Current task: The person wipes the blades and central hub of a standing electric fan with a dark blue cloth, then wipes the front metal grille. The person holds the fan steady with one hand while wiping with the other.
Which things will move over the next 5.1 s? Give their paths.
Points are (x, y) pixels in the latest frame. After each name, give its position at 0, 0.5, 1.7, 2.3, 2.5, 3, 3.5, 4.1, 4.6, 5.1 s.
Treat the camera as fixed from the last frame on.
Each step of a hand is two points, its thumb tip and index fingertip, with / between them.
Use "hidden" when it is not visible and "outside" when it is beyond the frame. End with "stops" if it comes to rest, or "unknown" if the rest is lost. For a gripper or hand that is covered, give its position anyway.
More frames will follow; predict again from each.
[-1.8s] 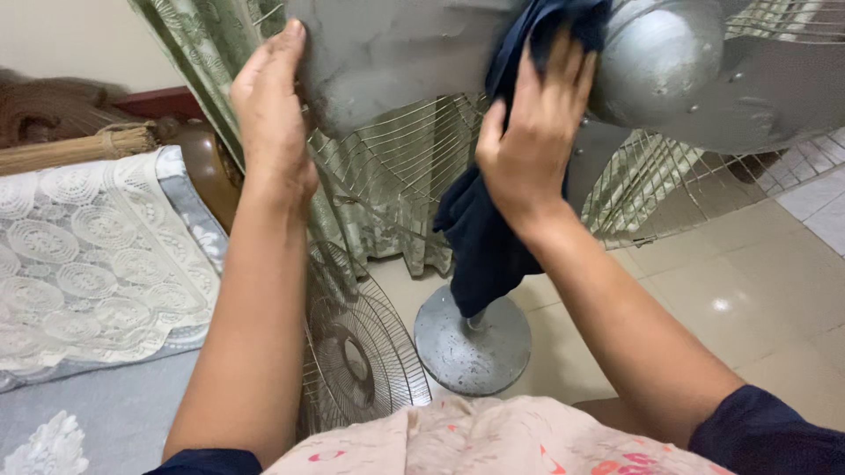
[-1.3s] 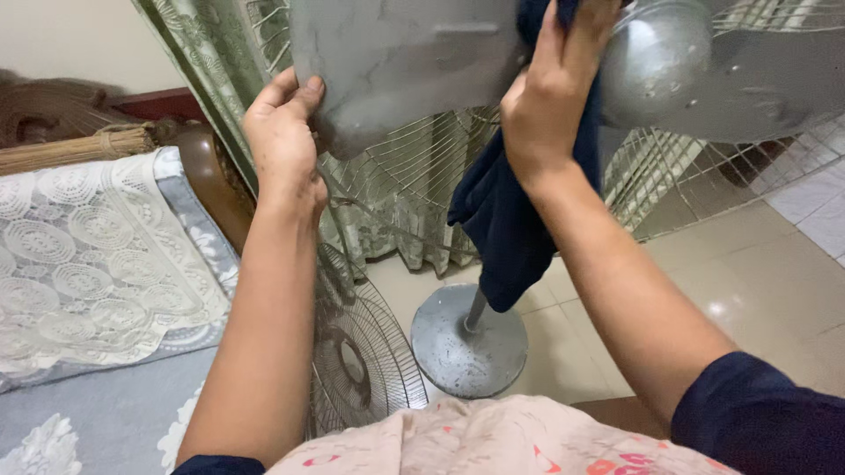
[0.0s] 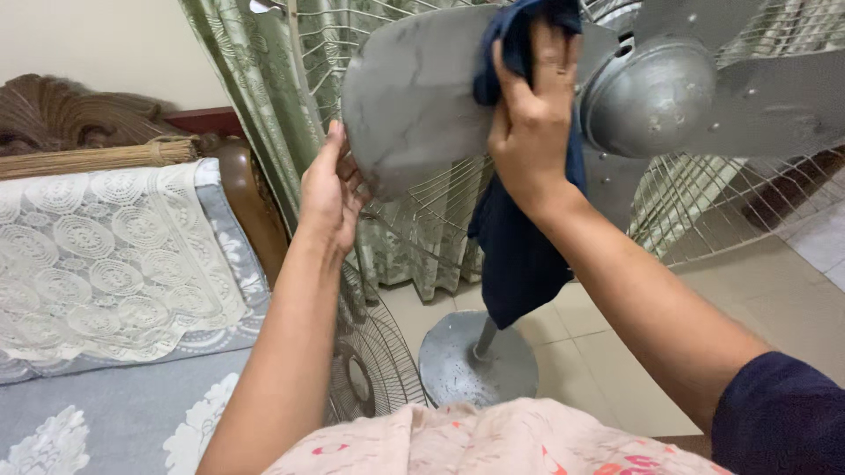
dark blue cloth: (522, 198) (459, 200) (410, 233) (482, 238) (518, 232) (443, 252) (412, 205) (414, 243) (497, 220) (506, 211)
gray fan blade assembly with domed hub: (651, 98) (651, 98) (652, 96) (655, 95) (664, 94) (651, 91) (670, 100) (677, 105) (680, 104) (671, 99)
left hand: (333, 126)/(360, 128) (333, 132)/(363, 134) (300, 116)/(367, 124) (308, 110)/(364, 112) (316, 110)/(363, 117) (317, 113)/(349, 114) (318, 128)/(365, 131) (337, 149)/(383, 148) (373, 164)/(383, 166) (378, 173)/(393, 183)
right hand: (510, 96)/(496, 49) (399, 138)/(381, 128) (387, 186)/(367, 177) (496, 175)/(491, 169) (538, 175)/(525, 135) (423, 214)/(410, 193) (433, 140)/(419, 83) (400, 213)/(388, 199) (520, 133)/(500, 104) (524, 137)/(502, 96)

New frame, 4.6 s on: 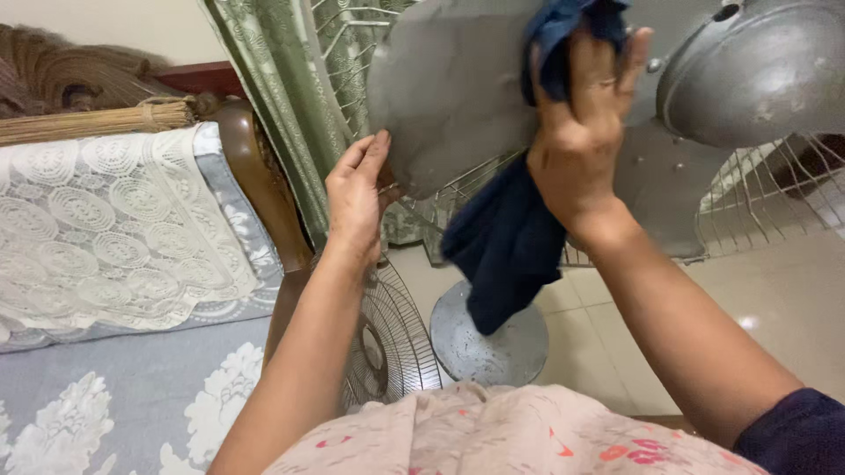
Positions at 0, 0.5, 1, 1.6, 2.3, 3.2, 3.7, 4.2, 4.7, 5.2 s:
dark blue cloth: (522, 205) (532, 194) (530, 208) (546, 203) (541, 231) (567, 182) (567, 178) (566, 175) (564, 188) (537, 201)
gray fan blade assembly with domed hub: (753, 71) (740, 64) (730, 60) (742, 57) (724, 54) (707, 13) (709, 32) (712, 52) (716, 57) (711, 65)
left hand: (381, 137)/(393, 139) (388, 148)/(403, 158) (387, 147)/(400, 170) (396, 147)/(411, 168) (417, 164)/(417, 170) (390, 91)/(366, 81) (357, 26)/(381, 43) outside (310, 3)/(380, 41) (350, 33)/(371, 47)
right hand: (553, 103)/(533, 69) (556, 109)/(536, 59) (548, 148)/(538, 99) (578, 118)/(595, 45) (572, 173)/(626, 107) (687, 7)/outside unknown

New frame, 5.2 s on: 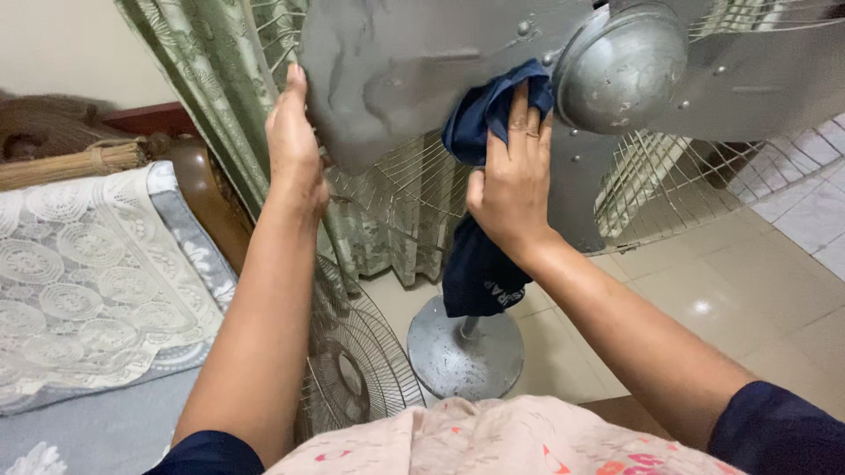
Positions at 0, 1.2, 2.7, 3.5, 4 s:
dark blue cloth: (488, 205) (506, 211) (429, 241) (474, 337) (562, 322)
gray fan blade assembly with domed hub: (623, 69) (629, 68) (632, 72) (629, 89) (629, 89)
left hand: (290, 64)/(314, 76) (307, 137)/(347, 149) (291, 179)/(364, 172) (440, 266)/(437, 257) (581, 321)/(565, 310)
right hand: (486, 167)/(495, 127) (520, 127)/(513, 93) (403, 260)/(367, 232) (510, 291)/(488, 276) (594, 260)/(578, 252)

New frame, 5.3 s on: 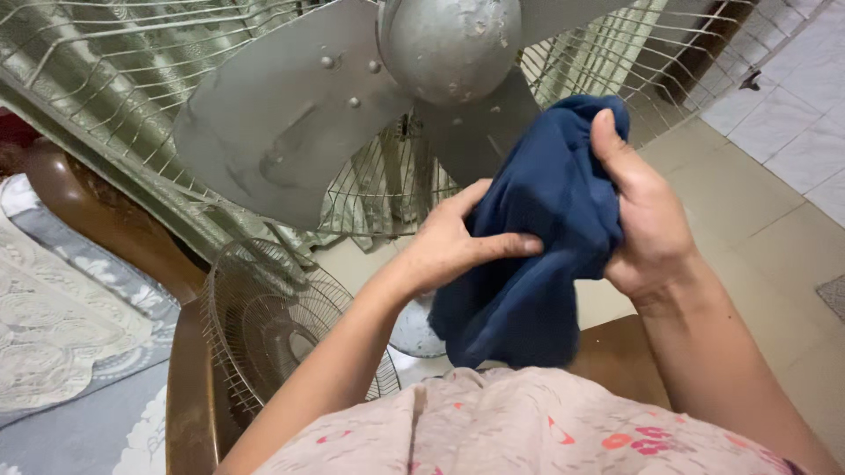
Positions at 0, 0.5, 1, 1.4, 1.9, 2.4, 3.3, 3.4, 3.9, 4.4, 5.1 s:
dark blue cloth: (535, 231) (478, 221) (532, 186) (509, 147) (479, 99) (466, 103) (466, 98) (459, 101) (457, 108) (477, 149) (489, 116)
gray fan blade assembly with domed hub: (450, 37) (450, 37) (450, 37) (450, 37) (423, 31) (399, 25) (413, 20) (410, 24) (413, 23) (425, 19) (420, 28)
left hand: (524, 243)/(516, 201) (492, 200)/(478, 167) (459, 136)/(489, 135) (395, 66)/(395, 61) outside outside outside outside outside outside outside/(242, 1)
right hand: (612, 115)/(550, 130) (534, 168)/(550, 137) (600, 85)/(532, 98) unknown

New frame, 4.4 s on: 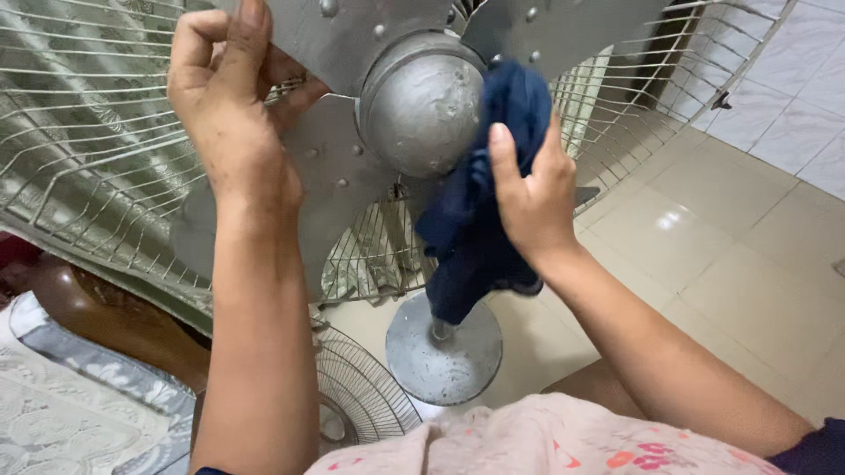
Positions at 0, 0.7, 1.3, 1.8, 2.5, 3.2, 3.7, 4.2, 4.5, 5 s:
dark blue cloth: (486, 205) (493, 173) (481, 183) (463, 184) (467, 188) (481, 167) (482, 168) (480, 163) (514, 150) (497, 147)
gray fan blade assembly with domed hub: (422, 108) (416, 108) (385, 107) (378, 113) (397, 122) (392, 116) (397, 120) (400, 117) (409, 121) (417, 116)
left hand: (249, 1)/(255, 45) (228, 83)/(241, 106) (244, 94)/(256, 121) outside/(318, 19) outside/(336, 26) (299, 16)/(295, 45) (312, 22)/(295, 17) (327, 24)/(321, 33) (331, 28)/(313, 38) (334, 22)/(329, 34)
right hand: (493, 138)/(522, 95) (466, 94)/(503, 45) (465, 105)/(485, 61) (460, 112)/(478, 51) (472, 109)/(486, 59) (435, 95)/(427, 47) (445, 67)/(416, 33) (465, 53)/(445, 18) (423, 110)/(388, 82) (490, 91)/(465, 35)

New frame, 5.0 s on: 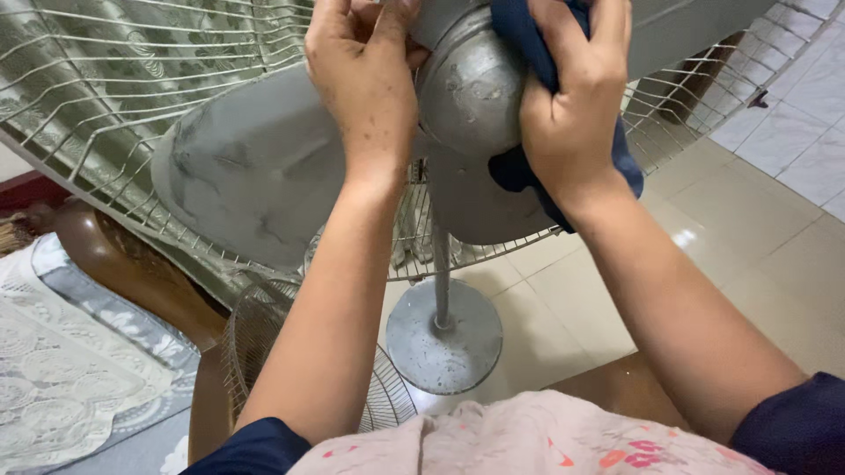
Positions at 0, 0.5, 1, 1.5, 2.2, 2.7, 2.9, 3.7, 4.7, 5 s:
dark blue cloth: (548, 132) (538, 187) (568, 157) (533, 211) (542, 168) (513, 187) (515, 170) (508, 171) (534, 194) (524, 174)
gray fan blade assembly with domed hub: (475, 90) (476, 83) (472, 83) (467, 82) (468, 90) (446, 104) (450, 105) (449, 92) (455, 85) (455, 86)
left hand: outside outside (359, 52)/(349, 62) (358, 98)/(359, 122) outside outside outside outside (341, 74)/(340, 114) (339, 61)/(348, 101)
right hand: (549, 75)/(535, 12) (556, 112)/(564, 75) (567, 57)/(561, 38) (551, 94)/(572, 43) (541, 28)/outside (475, 63)/(437, 43) (505, 56)/(449, 29) (495, 37)/(446, 5) (547, 77)/(565, 43) (544, 59)/(557, 20)

